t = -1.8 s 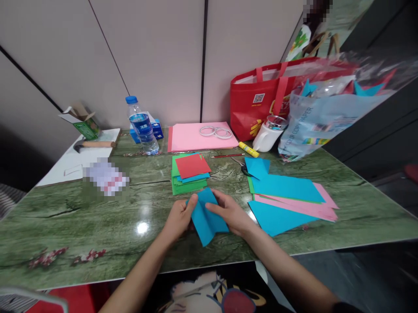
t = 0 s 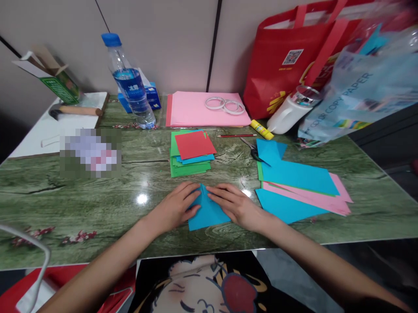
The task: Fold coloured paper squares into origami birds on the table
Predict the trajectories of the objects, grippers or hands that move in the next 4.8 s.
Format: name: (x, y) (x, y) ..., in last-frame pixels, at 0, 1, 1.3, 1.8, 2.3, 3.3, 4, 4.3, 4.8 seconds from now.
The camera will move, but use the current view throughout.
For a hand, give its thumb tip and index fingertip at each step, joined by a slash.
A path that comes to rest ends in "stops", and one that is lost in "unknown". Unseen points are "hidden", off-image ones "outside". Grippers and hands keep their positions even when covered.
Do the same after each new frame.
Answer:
right hand: (220, 206)/(206, 196) (221, 207)/(206, 198) (221, 206)/(207, 198) (219, 204)/(203, 197) (213, 204)/(205, 208) (220, 208)/(205, 201) (220, 208)/(205, 201) (219, 208)/(205, 201) (220, 207)/(206, 195)

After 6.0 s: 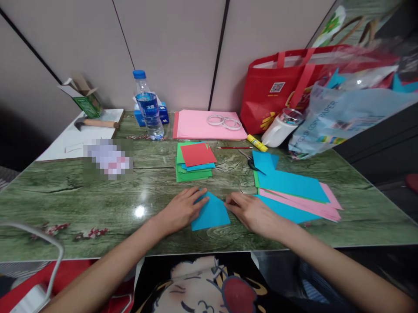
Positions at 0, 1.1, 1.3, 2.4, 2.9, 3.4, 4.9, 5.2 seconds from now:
left hand: (199, 211)/(209, 200) (196, 193)/(195, 185) (196, 193)/(201, 182) (195, 206)/(206, 201) (196, 205)/(209, 199) (196, 207)/(208, 200) stops
right hand: (232, 208)/(227, 212) (215, 207)/(213, 204) (215, 207)/(212, 203) stops

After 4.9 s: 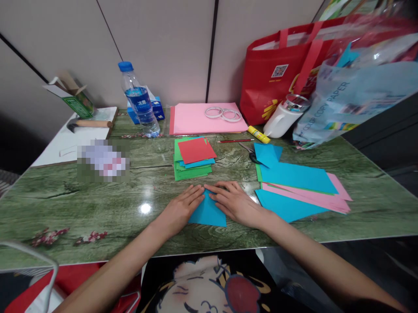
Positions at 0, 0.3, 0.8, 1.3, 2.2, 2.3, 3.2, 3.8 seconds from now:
left hand: (196, 206)/(206, 197) (196, 205)/(206, 198) (196, 206)/(205, 197) (197, 205)/(205, 198) (196, 219)/(206, 198) (196, 218)/(207, 198) (195, 198)/(192, 193) (199, 192)/(199, 191)
right hand: (216, 205)/(210, 200) (216, 205)/(209, 200) (216, 204)/(209, 200) (217, 204)/(210, 199) (216, 206)/(209, 200) (216, 205)/(209, 200) (216, 205)/(209, 199) (215, 194)/(209, 190)

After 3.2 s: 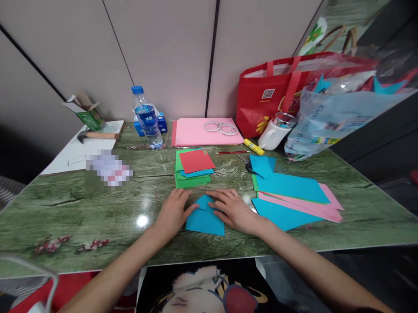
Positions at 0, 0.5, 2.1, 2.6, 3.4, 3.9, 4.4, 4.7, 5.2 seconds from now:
folded blue paper square: (205, 217) (209, 215) (214, 218) (200, 204) (204, 199) (205, 205) (205, 211) (205, 204) (206, 194)
left hand: (195, 206)/(193, 201) (199, 200)/(199, 200) (215, 196)/(211, 191) (198, 182)/(197, 181) (199, 182)/(200, 184) (203, 187)/(205, 189) (206, 190)/(204, 194) (200, 183)/(199, 186) (203, 186)/(200, 172)
right hand: (215, 213)/(208, 207) (214, 201)/(208, 198) unknown

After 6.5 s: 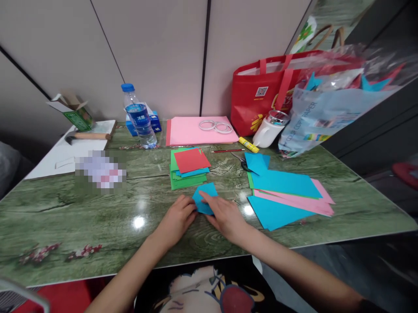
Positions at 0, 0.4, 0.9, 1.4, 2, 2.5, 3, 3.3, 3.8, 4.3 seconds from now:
left hand: (197, 213)/(201, 214) (198, 215)/(201, 216) (198, 213)/(201, 210) (197, 211)/(200, 209) (198, 206)/(200, 206) (193, 229)/(202, 218) stops
right hand: (207, 212)/(199, 193) (217, 222)/(214, 201) (212, 215)/(213, 199) (213, 208)/(213, 194) (209, 205)/(209, 192) (209, 205)/(209, 192) (208, 204)/(209, 197) (210, 201)/(209, 201) stops

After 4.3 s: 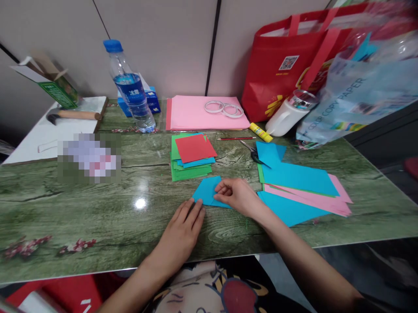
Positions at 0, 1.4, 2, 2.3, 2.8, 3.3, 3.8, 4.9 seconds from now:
left hand: (194, 225)/(206, 212) (192, 223)/(204, 210) (191, 226)/(200, 214) (191, 226)/(201, 215) (196, 208)/(202, 203) (194, 206)/(196, 201) (197, 204)/(197, 201) (198, 231)/(206, 217)
right hand: (215, 196)/(217, 195) (214, 217)/(220, 208) (213, 202)/(217, 194) (215, 214)/(211, 195) (211, 209)/(210, 200) (214, 205)/(213, 194) (213, 203)/(213, 192) (213, 202)/(212, 196)

